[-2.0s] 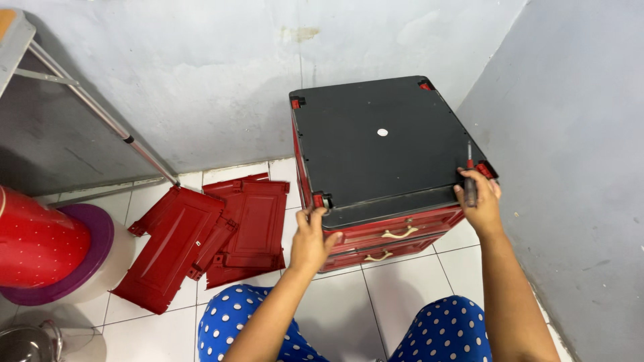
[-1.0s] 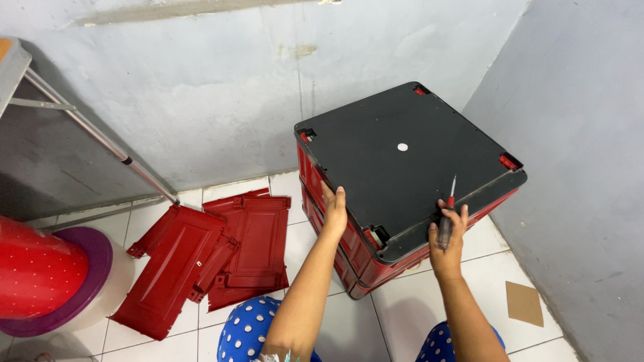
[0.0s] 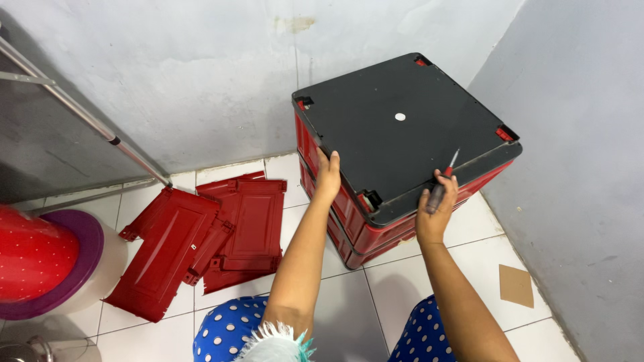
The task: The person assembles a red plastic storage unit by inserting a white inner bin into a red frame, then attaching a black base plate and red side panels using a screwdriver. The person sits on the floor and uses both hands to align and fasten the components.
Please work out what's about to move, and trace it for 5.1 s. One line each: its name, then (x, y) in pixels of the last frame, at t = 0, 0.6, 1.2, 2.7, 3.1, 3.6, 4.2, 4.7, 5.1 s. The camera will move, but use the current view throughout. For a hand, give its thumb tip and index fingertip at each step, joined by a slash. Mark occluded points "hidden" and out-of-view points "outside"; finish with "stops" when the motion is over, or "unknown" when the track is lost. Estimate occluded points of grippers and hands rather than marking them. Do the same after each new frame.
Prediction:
red drawer cabinet with black top: (399, 153) (381, 154) (381, 153) (376, 163) (371, 136) stops
screwdriver: (443, 183) (454, 161) (484, 170) (399, 167) (351, 94) (305, 69) (295, 72) (292, 69) (297, 66)
left hand: (335, 152)/(317, 145) (383, 231)/(379, 197) (357, 221)/(359, 197) (335, 183)/(327, 178) (294, 108)/(283, 102) (285, 98)/(286, 100) (285, 107)/(288, 110) stops
right hand: (426, 193)/(438, 179) (431, 172)/(447, 156) (465, 172)/(484, 160) (398, 181)/(392, 160) (343, 97)/(338, 93) (302, 70)/(300, 68) (288, 78)/(289, 74) (284, 74)/(288, 71) (292, 70)/(295, 66)

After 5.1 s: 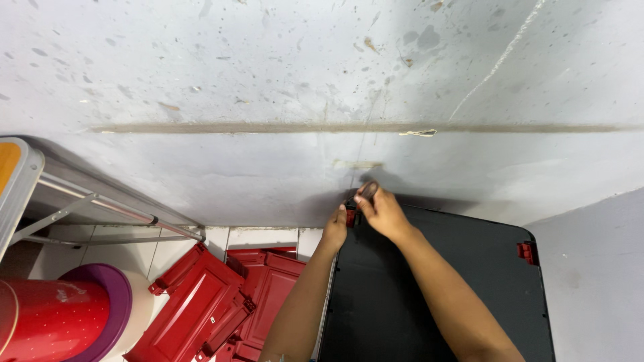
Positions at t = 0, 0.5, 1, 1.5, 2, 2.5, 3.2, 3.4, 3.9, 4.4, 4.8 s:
screwdriver: (365, 193) (373, 199) (530, 221) (554, 248) (539, 232) (558, 240) (554, 241) (553, 243) (629, 355) outside outside
left hand: (342, 205)/(346, 203) (340, 208)/(347, 210) (420, 226)/(419, 203) (501, 286)/(487, 234) (499, 290)/(486, 239) (499, 290)/(485, 238) (497, 288)/(484, 237) (498, 287)/(484, 236) (504, 290)/(495, 246) outside/(540, 345) outside/(540, 349)
right hand: (357, 197)/(362, 191) (365, 202)/(367, 199) (538, 215)/(552, 213) (548, 244)/(560, 240) (530, 231)/(545, 226) (553, 239)/(562, 235) (546, 240)/(555, 239) (548, 241)/(556, 239) (626, 349)/outside outside outside

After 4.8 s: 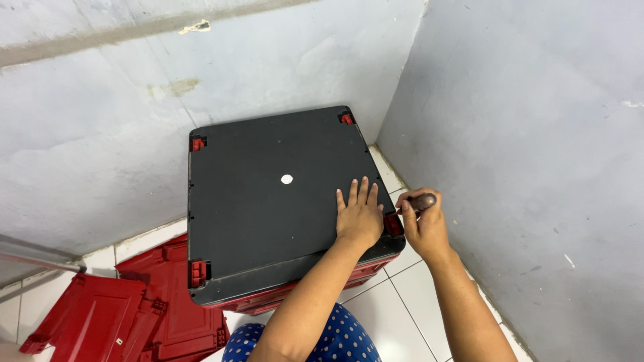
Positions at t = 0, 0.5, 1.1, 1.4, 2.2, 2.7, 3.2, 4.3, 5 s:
screwdriver: (418, 204) (410, 201) (426, 215) (433, 216) (261, 215) (219, 233) (224, 236) (222, 249) (241, 152)
left hand: (381, 206)/(372, 184) (380, 206)/(373, 185) (379, 205)/(372, 183) (380, 206)/(374, 184) (219, 265)/(183, 243) (228, 276)/(209, 247) (228, 276)/(207, 246) (230, 274)/(208, 244) (222, 217)/(207, 197)
right hand: (403, 201)/(413, 194) (399, 201)/(408, 195) (414, 211)/(421, 206) (425, 211)/(433, 204) (263, 207)/(261, 203) (212, 236)/(214, 228) (215, 241)/(218, 232) (214, 251)/(216, 243) (237, 144)/(239, 141)

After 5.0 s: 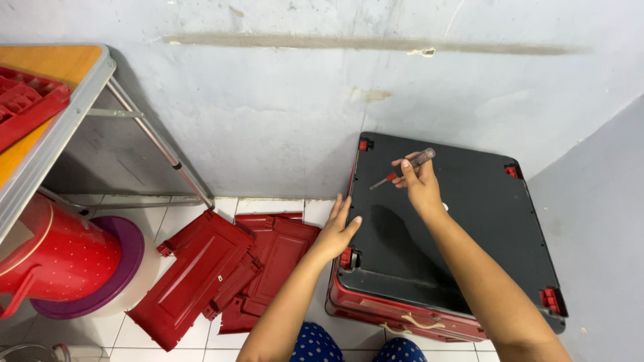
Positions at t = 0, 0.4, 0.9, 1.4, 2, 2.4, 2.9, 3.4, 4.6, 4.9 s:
screwdriver: (404, 168) (383, 126) (386, 128) (508, 263) (517, 278) (520, 276) (521, 276) (506, 273) (335, 253) (335, 260)
left hand: (361, 218)/(349, 195) (393, 209)/(382, 182) (390, 211)/(378, 184) (390, 240)/(374, 212) (390, 250)/(376, 222) (389, 246)/(375, 219) (387, 241)/(375, 220) (341, 289)/(337, 265) (258, 304)/(246, 285) (251, 299)/(244, 289)
right hand: (406, 160)/(405, 158) (377, 124)/(384, 123) (381, 128)/(384, 124) (491, 262)/(497, 253) (506, 276)/(509, 270) (508, 275)/(511, 270) (509, 273)/(512, 270) (495, 270)/(496, 264) (345, 262)/(323, 254) (341, 269)/(319, 258)

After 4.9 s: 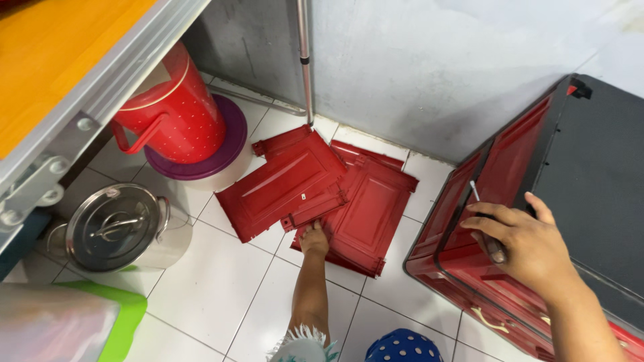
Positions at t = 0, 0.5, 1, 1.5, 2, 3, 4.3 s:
screwdriver: (487, 229) (477, 225) (478, 220) (485, 218) (509, 215) outside (559, 236)
red plastic side panel: (370, 213) (374, 215) (383, 155) (428, 67) (542, 38) outside (615, 85)
left hand: (321, 235)/(316, 222) (345, 237)/(328, 236) (346, 221)/(334, 214) (373, 205)/(356, 190) (415, 184)/(398, 166) (516, 125)/(462, 69) (558, 200)/(522, 182)
right hand: (490, 242)/(465, 219) (484, 241)/(461, 220) (468, 228)/(469, 223) (469, 227)/(474, 221) (488, 217)/(493, 213) outside (535, 242)/(519, 216)

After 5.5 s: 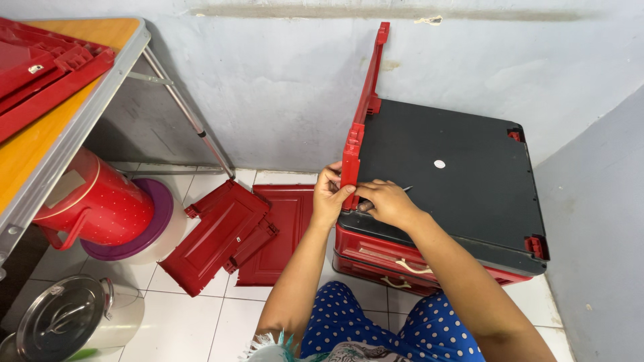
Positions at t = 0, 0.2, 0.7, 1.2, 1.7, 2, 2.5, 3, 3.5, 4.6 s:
screwdriver: (376, 202) (377, 204) (381, 200) (437, 143) (417, 108) (397, 101) (386, 87) (385, 93) (386, 92) (376, 188)
left hand: (353, 184)/(339, 180) (354, 186)/(340, 182) (322, 155)/(334, 133) (361, 69)/(371, 95) (364, 76)/(371, 100) (363, 76)/(368, 99) (362, 77)/(364, 101) (360, 78)/(364, 102) (357, 77)/(363, 100) (372, 130)/(367, 141)
right hand: (362, 210)/(353, 193) (365, 212)/(353, 196) (365, 205)/(359, 188) (428, 129)/(426, 139) (426, 114)/(426, 109) (386, 110)/(391, 99) (376, 96)/(384, 83) (375, 100)/(384, 87) (374, 100)/(383, 87) (373, 180)/(369, 184)

